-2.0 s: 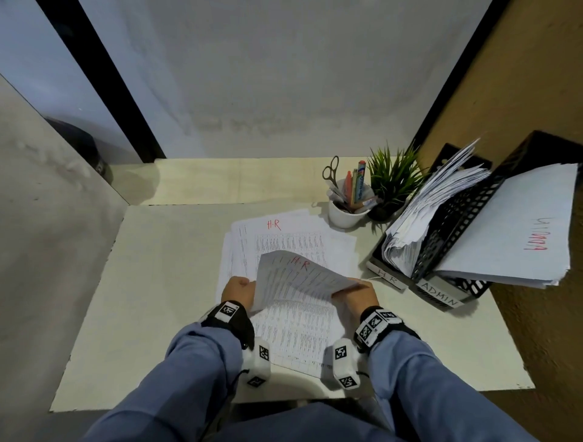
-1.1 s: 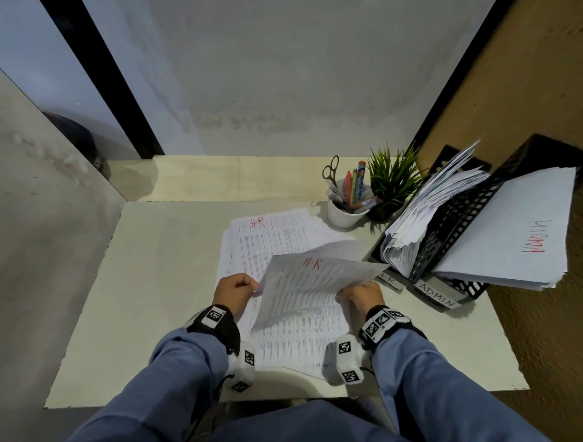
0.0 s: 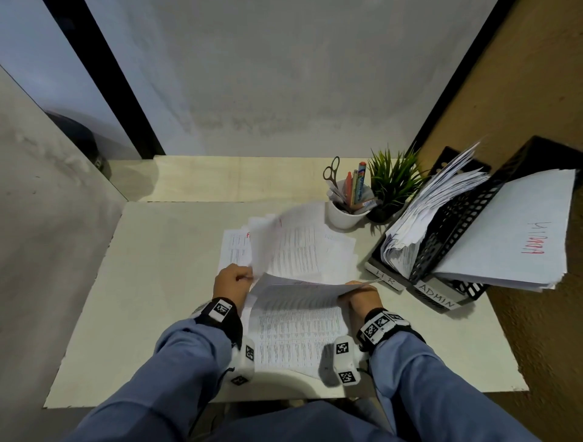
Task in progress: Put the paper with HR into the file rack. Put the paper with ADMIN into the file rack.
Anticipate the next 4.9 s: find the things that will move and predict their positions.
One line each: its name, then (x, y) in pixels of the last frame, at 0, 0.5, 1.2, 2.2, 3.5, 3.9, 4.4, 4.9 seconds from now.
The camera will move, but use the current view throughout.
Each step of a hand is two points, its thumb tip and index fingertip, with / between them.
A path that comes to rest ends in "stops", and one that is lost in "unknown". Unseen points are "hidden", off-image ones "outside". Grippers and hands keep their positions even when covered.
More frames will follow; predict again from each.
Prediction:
printed sheets marked HR: (301, 310) (298, 286) (292, 240) (479, 157) hidden hidden hidden hidden
printed sheets marked ADMIN: hidden hidden hidden hidden (291, 290) (301, 294) (303, 301) (306, 292)
left hand: (243, 280)/(254, 281) (246, 252)/(267, 257) (265, 261)/(266, 253) (456, 140)/(454, 136) (261, 264)/(253, 260) (265, 284)/(249, 276) (262, 298)/(268, 298) (244, 270)/(246, 270)
right hand: (337, 296)/(342, 288) (330, 287)/(333, 276) (335, 262)/(328, 259) (468, 205)/(464, 205) (351, 276)/(362, 294) (338, 295)/(336, 293) (335, 288)/(344, 289) (355, 285)/(352, 278)

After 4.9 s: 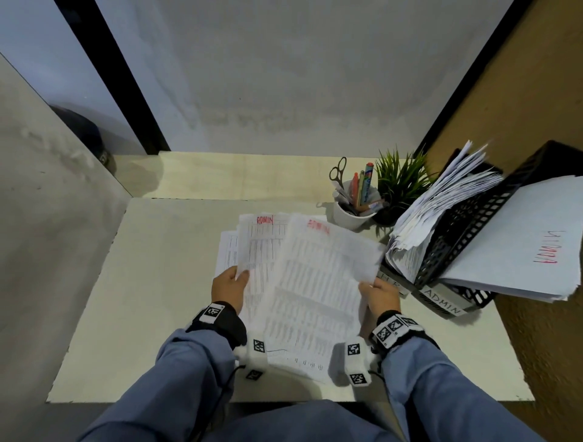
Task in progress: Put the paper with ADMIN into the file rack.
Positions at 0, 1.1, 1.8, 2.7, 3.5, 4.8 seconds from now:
printed sheets marked ADMIN: (310, 293) (303, 319) (305, 285) (427, 195) hidden outside
left hand: (248, 270)/(250, 270) (231, 286)/(232, 283) (271, 255)/(275, 251) (359, 219)/(362, 225) unknown
right hand: (360, 288)/(357, 281) (343, 304)/(339, 293) (338, 278)/(336, 265) (476, 239)/(484, 225) unknown

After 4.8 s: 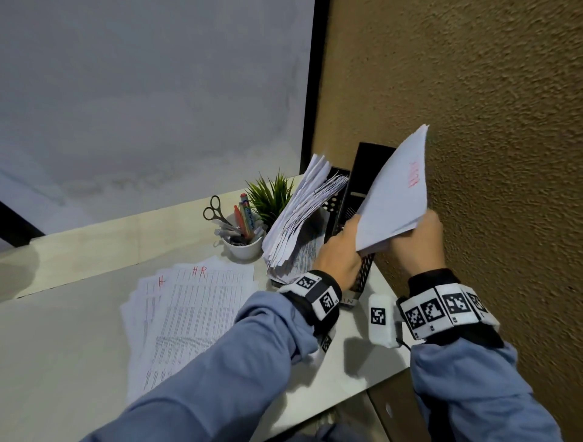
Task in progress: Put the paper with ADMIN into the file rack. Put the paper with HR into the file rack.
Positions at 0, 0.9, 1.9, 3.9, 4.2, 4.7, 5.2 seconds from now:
printed sheets marked ADMIN: (396, 196) (368, 201) (382, 217) stops
printed sheets marked HR: (196, 324) (196, 324) (196, 324) (192, 366) (191, 357) (168, 308) (165, 292)
left hand: (349, 255)/(360, 215) (345, 258)/(342, 235) (174, 359)/(149, 348) (128, 361)/(137, 354) (132, 376)/(144, 367) (150, 321)/(140, 323) (143, 324)/(143, 316)
right hand: (386, 222)/(383, 216) (378, 234)/(400, 195) (255, 317)/(244, 308) (227, 321)/(246, 322) (254, 330)/(252, 325) (217, 288)/(214, 278) (221, 306)/(212, 303)

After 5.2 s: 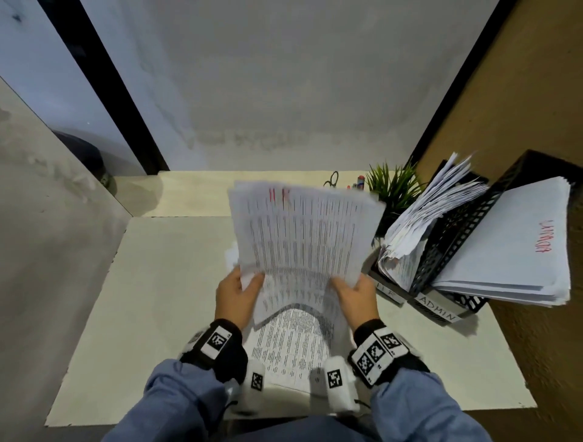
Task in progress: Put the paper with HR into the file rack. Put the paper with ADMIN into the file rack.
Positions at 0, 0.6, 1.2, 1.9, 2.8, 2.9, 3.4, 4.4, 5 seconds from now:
printed sheets marked HR: (302, 251) (386, 173) (450, 194) hidden hidden hidden hidden hidden hidden
printed sheets marked ADMIN: (291, 342) (291, 342) (291, 342) (291, 342) (305, 323) (303, 334) (295, 339) (304, 281) (318, 258)
left hand: (260, 272)/(260, 265) (348, 154)/(341, 166) (437, 178)/(431, 182) (319, 243)/(322, 248) (262, 315)/(275, 320) (254, 323)/(272, 325) (244, 303)/(243, 301) (275, 266)/(273, 257) (283, 263)/(280, 282)
right hand: (333, 279)/(330, 274) (429, 233)/(431, 232) (461, 198)/(450, 188) (425, 216)/(424, 225) (332, 317)/(347, 304) (333, 316)/(343, 305) (337, 324)/(333, 315) (336, 258)/(333, 248) (340, 277)/(343, 275)

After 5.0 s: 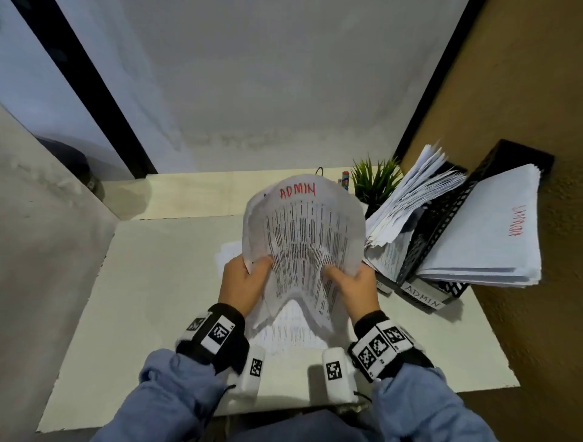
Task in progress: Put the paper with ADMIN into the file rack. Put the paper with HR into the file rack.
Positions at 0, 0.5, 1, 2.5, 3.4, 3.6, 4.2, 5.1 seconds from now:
printed sheets marked ADMIN: (302, 251) (474, 171) (580, 198) (492, 231) stops
printed sheets marked HR: (287, 328) (287, 328) (287, 328) (287, 328) (295, 295) (294, 295) (286, 298) (290, 295)
left hand: (269, 257)/(266, 276) (407, 179)/(433, 198) (492, 253)/(528, 211) (297, 282)/(297, 275) (250, 322)/(256, 318) (223, 309)/(221, 294) (242, 295)/(240, 291) (244, 288)/(250, 289)
right hand: (325, 269)/(327, 266) (500, 254)/(539, 251) (500, 250)/(502, 244) (389, 260)/(378, 249) (328, 314)/(330, 303) (335, 318)/(330, 303) (329, 313)/(327, 303) (332, 303)/(333, 298)

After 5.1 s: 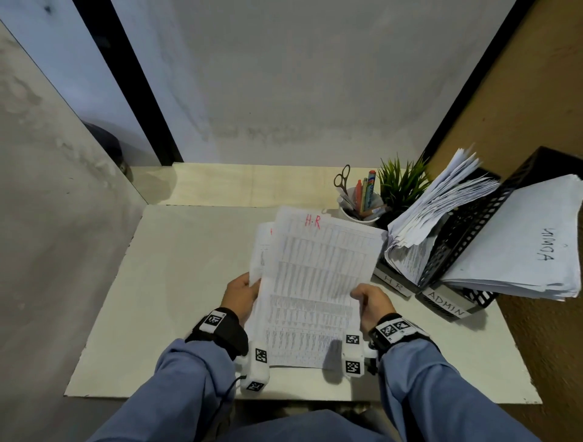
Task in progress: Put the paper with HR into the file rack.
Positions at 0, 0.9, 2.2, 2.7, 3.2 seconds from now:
printed sheets marked HR: (314, 287) (303, 227) (432, 168) (478, 156) (459, 186)
left hand: (266, 278)/(271, 279) (272, 239)/(269, 233) (408, 143)/(411, 148) (449, 144)/(450, 142) (442, 203)/(432, 207)
right hand: (352, 300)/(353, 295) (340, 252)/(343, 240) (413, 224)/(434, 236) (451, 206)/(445, 197) (436, 211)/(461, 187)

